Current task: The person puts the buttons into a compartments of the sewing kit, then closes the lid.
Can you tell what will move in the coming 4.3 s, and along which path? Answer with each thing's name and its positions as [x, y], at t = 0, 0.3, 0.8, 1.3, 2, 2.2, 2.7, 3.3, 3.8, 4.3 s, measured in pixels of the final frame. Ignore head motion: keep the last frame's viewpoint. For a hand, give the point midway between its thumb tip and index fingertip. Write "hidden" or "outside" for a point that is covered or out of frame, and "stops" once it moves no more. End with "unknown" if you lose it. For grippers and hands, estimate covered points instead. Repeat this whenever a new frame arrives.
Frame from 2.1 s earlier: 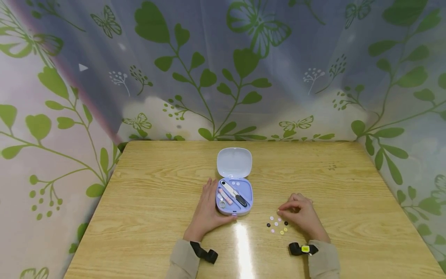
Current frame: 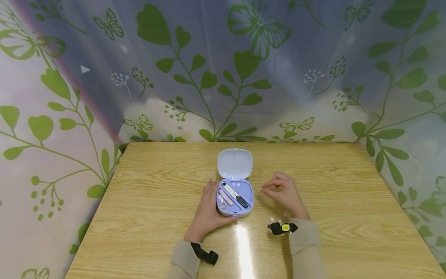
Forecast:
pale yellow button: [261, 189] [254, 185] [246, 183] [243, 185] stops
right hand: [261, 187] [254, 183] [245, 181] [243, 183] [242, 183] [242, 183] [241, 183] [248, 179] [260, 181] [273, 189]

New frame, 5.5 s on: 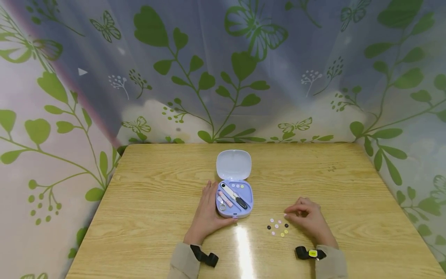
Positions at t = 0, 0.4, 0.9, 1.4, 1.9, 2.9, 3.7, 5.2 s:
pink button: [285, 215] [285, 215] [285, 215] [284, 214] [284, 212] [277, 199] [265, 189] [246, 187]
right hand: [282, 210] [282, 212] [282, 211] [282, 210] [281, 209] [276, 197] [264, 188] [244, 187]

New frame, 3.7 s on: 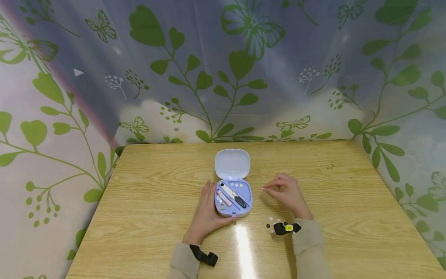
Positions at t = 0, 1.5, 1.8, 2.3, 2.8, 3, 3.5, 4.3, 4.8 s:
pink button: [263, 188] [245, 186] stops
right hand: [263, 187] [243, 186] [243, 185] [243, 184] [244, 182] [246, 181] [252, 180] [267, 193] [271, 202]

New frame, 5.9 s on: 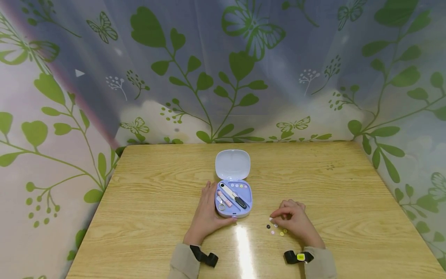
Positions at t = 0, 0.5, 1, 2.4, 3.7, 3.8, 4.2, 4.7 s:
white button: [270, 219] [271, 218] [271, 217] [269, 207] [251, 191] [248, 190] [241, 189] [237, 189]
right hand: [269, 215] [269, 215] [269, 214] [268, 206] [250, 190] [248, 189] [241, 188] [237, 188]

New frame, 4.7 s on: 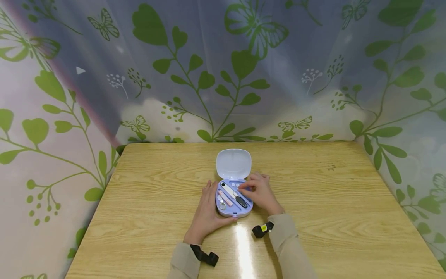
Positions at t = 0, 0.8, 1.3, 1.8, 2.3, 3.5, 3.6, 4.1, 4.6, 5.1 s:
right hand: [238, 187] [239, 188] [237, 187] [237, 187] [242, 185] [270, 194] [273, 196] [278, 210] [278, 216] [277, 216]

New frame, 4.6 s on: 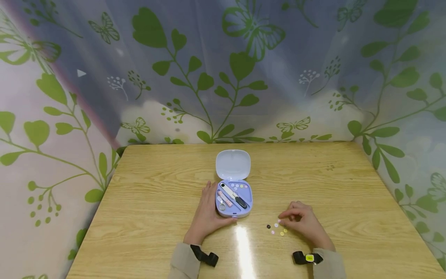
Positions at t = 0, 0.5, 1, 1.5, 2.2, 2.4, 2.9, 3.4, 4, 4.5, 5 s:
light pink button: [279, 221] [278, 220] [279, 219] [278, 218] [277, 211] [275, 209] [268, 201] [259, 195] [247, 190] [240, 189] [239, 189]
right hand: [277, 216] [276, 216] [277, 216] [277, 215] [275, 209] [274, 206] [268, 199] [260, 193] [247, 188] [240, 187] [239, 187]

